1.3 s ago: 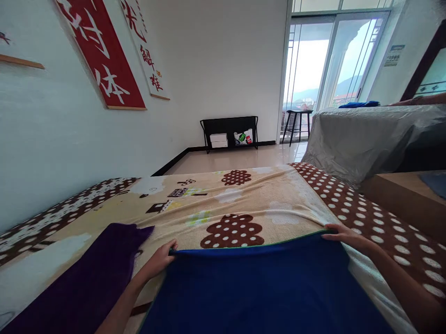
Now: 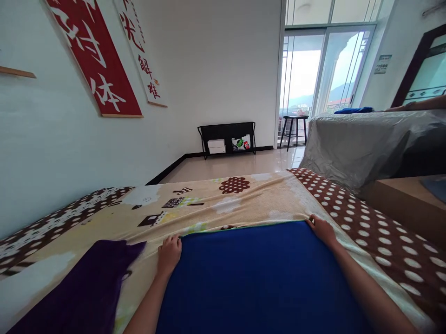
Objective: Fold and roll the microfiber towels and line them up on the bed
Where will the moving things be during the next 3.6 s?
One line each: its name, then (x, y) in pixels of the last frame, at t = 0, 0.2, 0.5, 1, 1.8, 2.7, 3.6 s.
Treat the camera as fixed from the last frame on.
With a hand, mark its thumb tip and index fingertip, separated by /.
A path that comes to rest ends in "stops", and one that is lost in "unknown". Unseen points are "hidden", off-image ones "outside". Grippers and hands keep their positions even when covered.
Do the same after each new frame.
blue microfiber towel with green trim: (254, 278) (258, 280) (257, 300) stops
left hand: (179, 240)/(182, 237) (188, 238)/(193, 231) (247, 244)/(246, 230) (188, 246)/(186, 237) (218, 248)/(212, 236) outside/(222, 329) (250, 274)/(248, 252)
right hand: (307, 220)/(312, 221) (304, 220)/(309, 215) (253, 246)/(252, 234) (309, 233)/(310, 222) (293, 240)/(295, 227) outside/(325, 316) (256, 274)/(254, 258)

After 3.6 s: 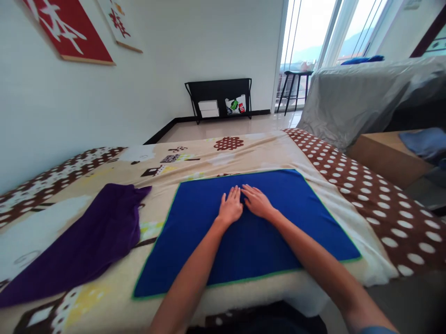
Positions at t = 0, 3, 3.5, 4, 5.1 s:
blue microfiber towel with green trim: (245, 227) (242, 232) (242, 230) (269, 224) (239, 161)
left hand: (239, 200)/(238, 188) (244, 173)/(241, 169) (243, 171)/(241, 167) (211, 130)/(209, 131) (158, 162)/(155, 163)

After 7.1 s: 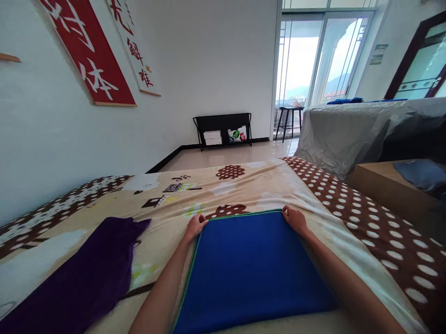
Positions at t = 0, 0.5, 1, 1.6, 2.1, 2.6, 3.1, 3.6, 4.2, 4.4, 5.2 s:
left hand: (209, 219)/(207, 216) (209, 219)/(206, 215) (207, 221)/(204, 217) (204, 221)/(200, 216) (232, 227)/(229, 217) (228, 225)/(225, 213) (216, 231)/(212, 220) (180, 317)/(178, 287) (198, 328)/(204, 296) outside/(191, 309) (215, 227)/(214, 217)
right hand: (282, 215)/(285, 211) (282, 215)/(284, 211) (282, 216)/(285, 211) (281, 212)/(284, 207) (250, 228)/(250, 216) (257, 224)/(258, 212) (271, 224)/(273, 212) (327, 292)/(324, 263) (303, 302)/(298, 272) (328, 310)/(320, 279) (274, 218)/(274, 208)

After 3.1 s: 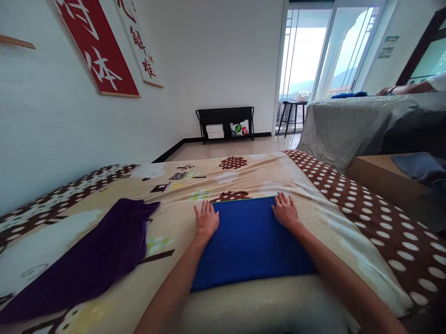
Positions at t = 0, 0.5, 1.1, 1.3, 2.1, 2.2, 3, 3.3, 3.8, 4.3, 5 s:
left hand: (220, 212)/(216, 203) (190, 279)/(188, 255) (206, 288)/(211, 262) (189, 294)/(200, 270) (219, 210)/(217, 201) (221, 210)/(219, 202) (190, 293)/(203, 273) (188, 289)/(201, 280) (186, 286)/(194, 281) (191, 276)/(191, 274) (191, 271)/(197, 267)
right hand: (271, 207)/(272, 197) (318, 261)/(317, 238) (297, 270)/(294, 245) (318, 275)/(313, 249) (274, 202)/(274, 194) (271, 203)/(272, 194) (325, 277)/(310, 257) (329, 275)/(316, 260) (328, 271)/(318, 262) (325, 259)/(319, 255) (319, 256)/(319, 250)

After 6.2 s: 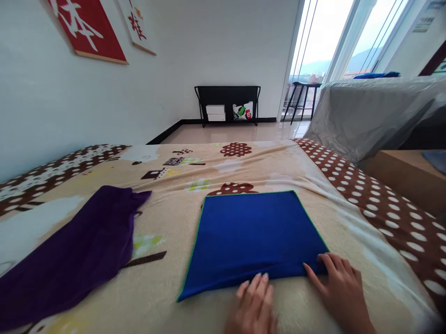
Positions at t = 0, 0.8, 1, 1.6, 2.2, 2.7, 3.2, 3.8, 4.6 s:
left hand: (260, 301)/(263, 282) (194, 307)/(203, 281) unknown
right hand: (308, 267)/(316, 259) (334, 295)/(322, 268) (335, 285)/(320, 265) (346, 279)/(329, 266) (307, 253)/(301, 243) (323, 276)/(310, 264) (328, 255)/(320, 249) (291, 268)/(277, 255) (276, 269)/(268, 247)

